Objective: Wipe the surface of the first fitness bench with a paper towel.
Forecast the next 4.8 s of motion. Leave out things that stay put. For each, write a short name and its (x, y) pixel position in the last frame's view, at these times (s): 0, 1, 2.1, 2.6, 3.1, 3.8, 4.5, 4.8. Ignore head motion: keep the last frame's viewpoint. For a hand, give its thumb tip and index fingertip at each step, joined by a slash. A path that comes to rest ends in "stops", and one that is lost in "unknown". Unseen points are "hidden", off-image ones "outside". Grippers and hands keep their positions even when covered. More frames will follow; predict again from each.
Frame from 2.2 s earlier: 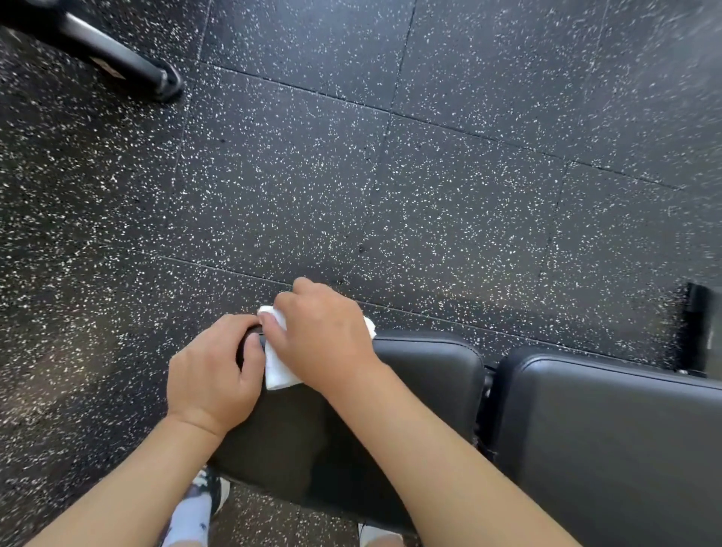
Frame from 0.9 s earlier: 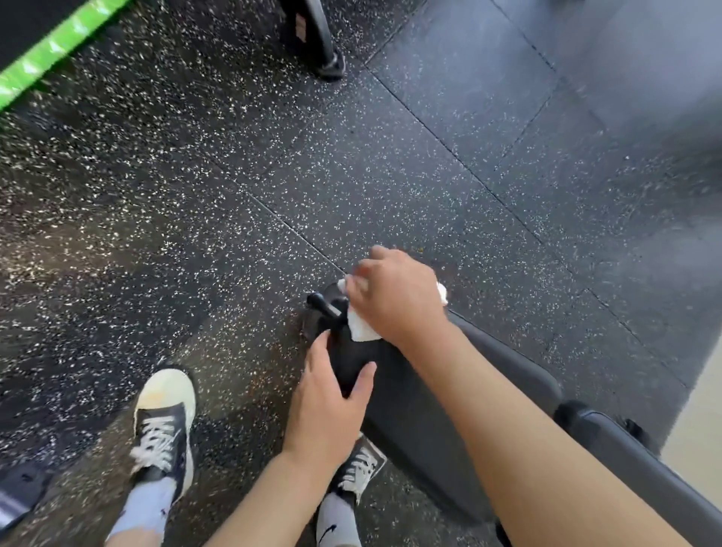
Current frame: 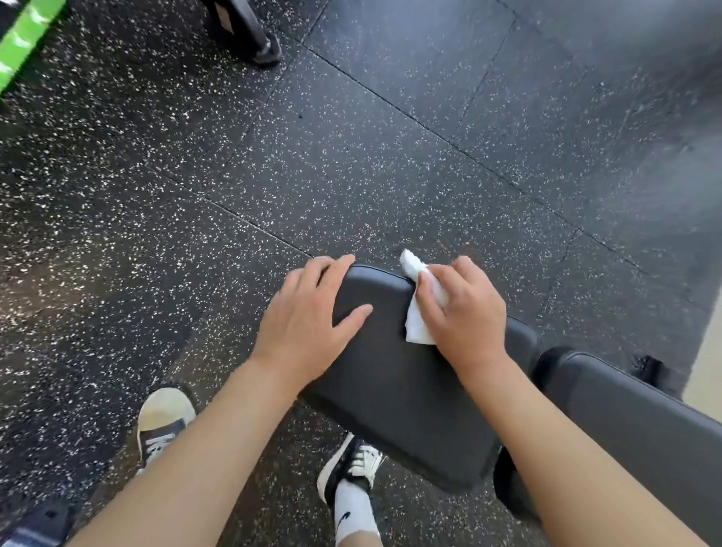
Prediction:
white paper towel: (424, 298) (525, 343) (466, 474) (410, 470) (455, 488) (439, 481) (464, 490) (441, 468)
left hand: (365, 304)/(347, 258) (485, 321)/(467, 304) (452, 404)/(502, 405) (451, 406)/(498, 409) (453, 406)/(500, 409) (450, 405)/(498, 405) (451, 404)/(500, 407) (445, 398)/(497, 400)
right hand: (428, 273)/(432, 278) (533, 334)/(536, 333) (476, 472)/(482, 481) (417, 480)/(412, 484) (472, 516)/(455, 509) (458, 515)/(436, 500) (477, 512)/(458, 512) (449, 475)/(446, 472)

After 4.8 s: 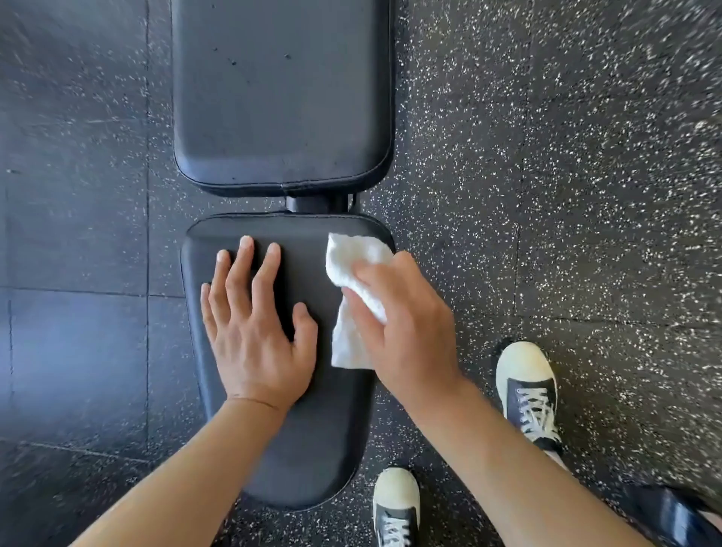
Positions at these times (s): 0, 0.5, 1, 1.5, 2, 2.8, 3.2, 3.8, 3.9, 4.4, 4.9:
white paper towel: (357, 295) (323, 267) (359, 270) (214, 326) (316, 216) (186, 153) (333, 147) (207, 147) (222, 93) (231, 142) (254, 77)
left hand: (294, 307)/(267, 250) (298, 303)/(266, 248) (296, 303)/(266, 249) (269, 391)/(222, 369) (295, 304)/(252, 275) (248, 201)/(196, 190) (253, 204)/(196, 189) (259, 184)/(201, 189) stops
right hand: (357, 288)/(365, 278) (313, 259)/(317, 241) (348, 268)/(341, 250) (197, 327)/(201, 317) (304, 219)/(301, 210) (156, 153)/(173, 138) (319, 144)/(314, 143) (188, 144)/(193, 139) (214, 92)/(187, 81) (219, 137)/(216, 134) (243, 77)/(242, 63)

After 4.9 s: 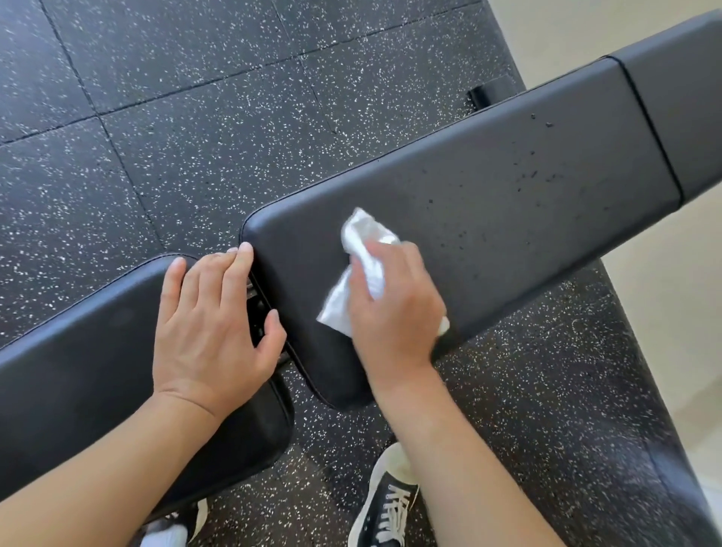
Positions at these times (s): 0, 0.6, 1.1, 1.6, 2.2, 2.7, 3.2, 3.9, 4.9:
white paper towel: (361, 272) (424, 292) (407, 335) (357, 180) (347, 183) (340, 269) (294, 205) (298, 258) (454, 317)
left hand: (268, 310)/(238, 249) (268, 311)/(237, 250) (268, 311)/(236, 250) (268, 311)/(239, 251) (267, 310)/(238, 248) (268, 311)/(241, 247) (266, 310)/(239, 249) (270, 312)/(240, 251) (365, 220)/(353, 169)
right hand: (356, 263)/(367, 255) (420, 284)/(428, 274) (411, 326)/(410, 309) (355, 158)/(365, 157) (353, 163)/(357, 165) (340, 251)/(338, 242) (295, 166)/(304, 169) (302, 241)/(293, 222) (460, 311)/(461, 290)

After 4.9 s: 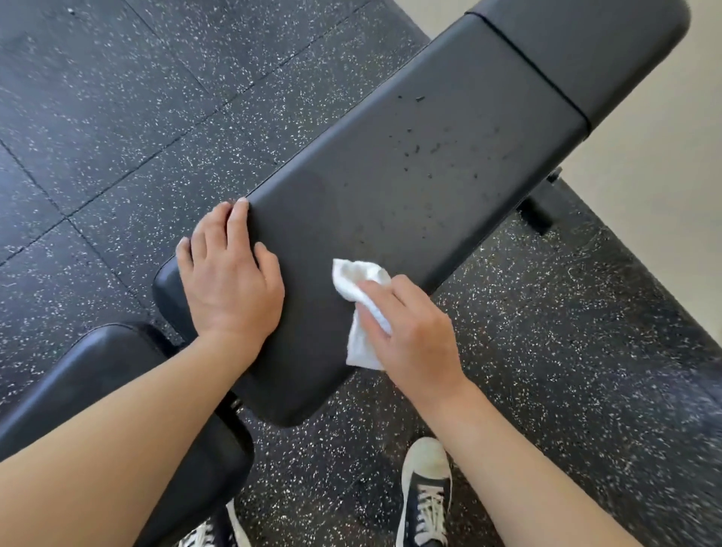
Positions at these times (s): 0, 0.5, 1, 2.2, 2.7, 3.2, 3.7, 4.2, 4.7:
white paper towel: (365, 309) (296, 189) (366, 278) (353, 172) (344, 278) (308, 252) (372, 230) (428, 236) (334, 276)
right hand: (368, 302)/(367, 282) (298, 176)/(301, 176) (373, 264)/(365, 251) (362, 164)/(348, 145) (351, 262)/(343, 247) (308, 241)/(306, 228) (380, 226)/(366, 199) (429, 232)/(419, 209) (336, 265)/(326, 250)

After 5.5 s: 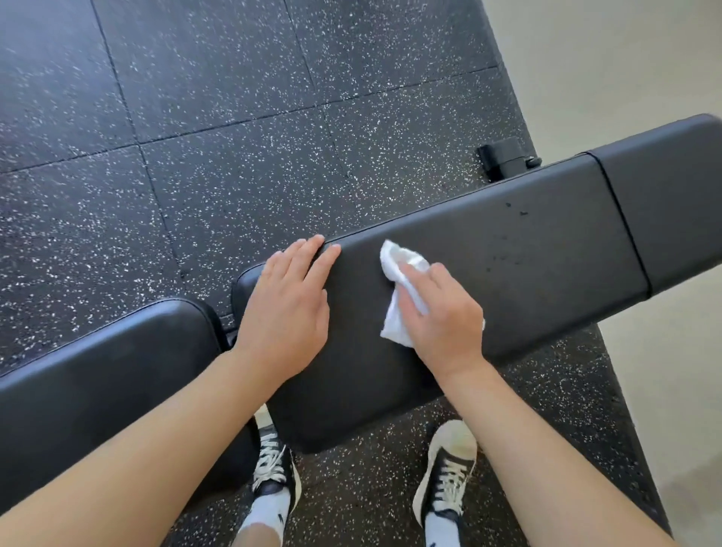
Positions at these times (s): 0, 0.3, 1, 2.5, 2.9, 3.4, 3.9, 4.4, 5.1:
white paper towel: (404, 291) (284, 328) (315, 355) (521, 331) (468, 260) (500, 304) (503, 299) (498, 253) (515, 299)
left hand: (315, 291)/(326, 247) (255, 315)/(250, 270) (263, 327)/(252, 281) (439, 314)/(446, 276) (439, 317)/(434, 271) stops
right hand: (412, 283)/(404, 260) (278, 320)/(275, 297) (314, 345)/(300, 324) (526, 327)/(518, 304) (470, 255)/(467, 243) (506, 292)/(496, 275) (507, 291)/(501, 270) (504, 246)/(500, 226) (524, 297)/(510, 266)

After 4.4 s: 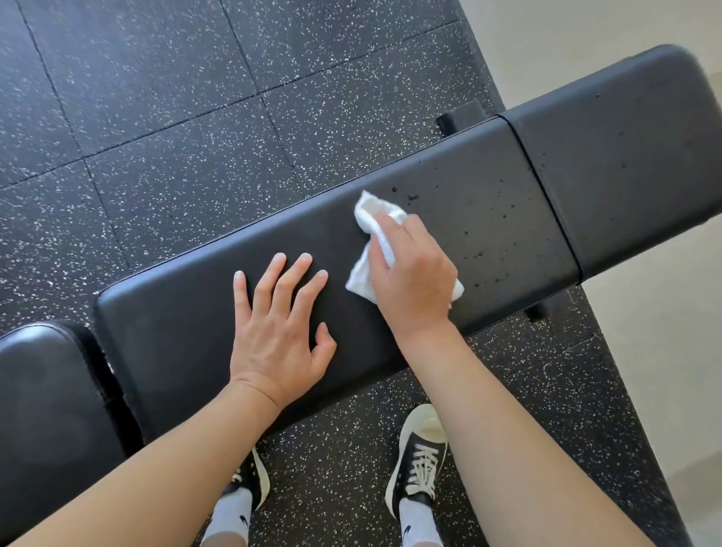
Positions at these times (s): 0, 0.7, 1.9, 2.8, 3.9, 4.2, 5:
white paper towel: (379, 247) (398, 298) (322, 232) (409, 285) (411, 264) (350, 294) (333, 267)
left hand: (318, 323)/(314, 273) (318, 321)/(314, 272) (318, 323)/(309, 278) (317, 323)/(315, 273) (318, 323)/(315, 274) (320, 322)/(311, 272) (319, 324)/(305, 287)
right hand: (384, 238)/(378, 216) (409, 295)/(392, 261) (321, 229)/(312, 211) (413, 274)/(396, 252) (413, 260)/(402, 229) (348, 287)/(341, 263) (330, 261)/(319, 243)

